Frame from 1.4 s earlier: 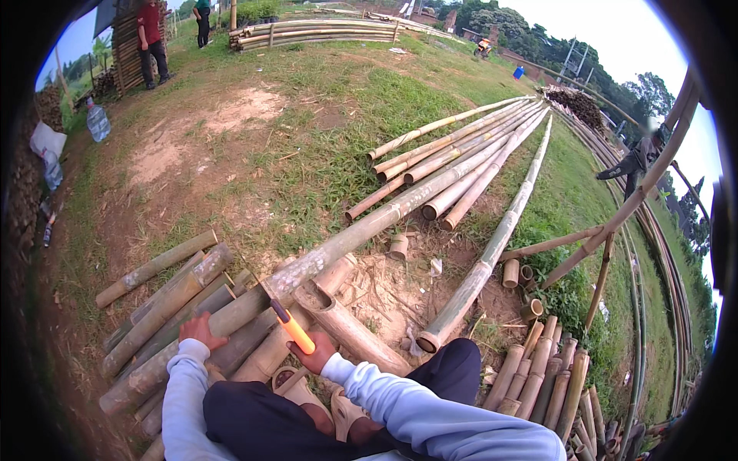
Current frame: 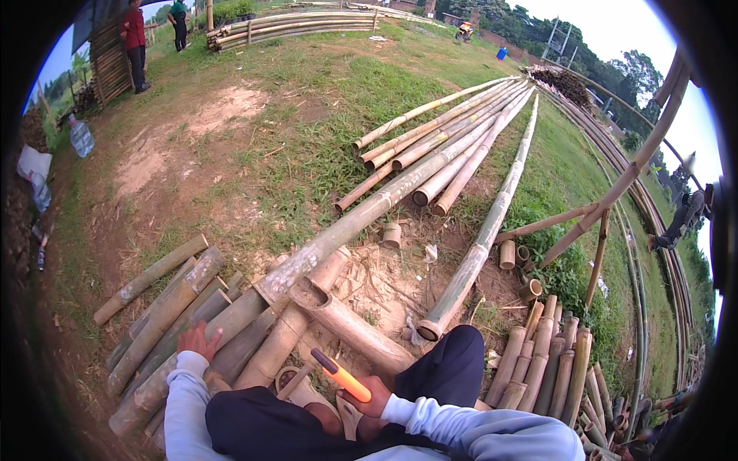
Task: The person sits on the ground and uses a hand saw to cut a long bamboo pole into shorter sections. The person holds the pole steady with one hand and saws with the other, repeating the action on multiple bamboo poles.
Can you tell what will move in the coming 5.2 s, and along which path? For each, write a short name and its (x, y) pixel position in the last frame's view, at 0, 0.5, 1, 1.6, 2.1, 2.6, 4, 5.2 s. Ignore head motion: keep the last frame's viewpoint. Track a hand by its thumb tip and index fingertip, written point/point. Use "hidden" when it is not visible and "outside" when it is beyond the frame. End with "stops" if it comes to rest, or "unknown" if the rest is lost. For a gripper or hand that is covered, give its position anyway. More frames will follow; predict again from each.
hand saw with orange handle: (322, 360) (296, 326) (293, 319) (311, 340) (301, 329) (289, 315) (282, 302) (284, 314)
left hand: (220, 334)/(202, 327) (214, 322)/(205, 326) stops
right hand: (335, 392)/(336, 384) (323, 372)/(328, 368) (321, 363)/(329, 364) (339, 382)/(344, 381) (329, 371)/(336, 373) (320, 361)/(328, 365) (312, 356)/(321, 361) (313, 364)/(322, 365)

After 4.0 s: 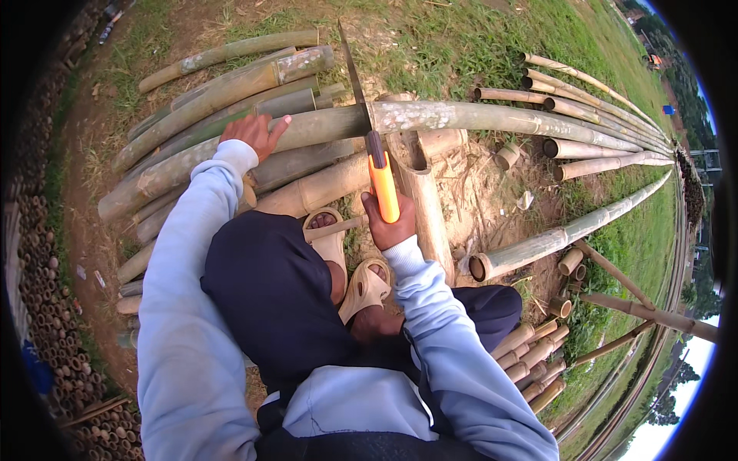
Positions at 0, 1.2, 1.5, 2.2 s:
hand saw with orange handle: (372, 136) (367, 149) (382, 218) (360, 139)
right hand: (370, 214)/(375, 224) (364, 222)/(372, 229) (380, 276)/(384, 277) (358, 200)/(366, 207)

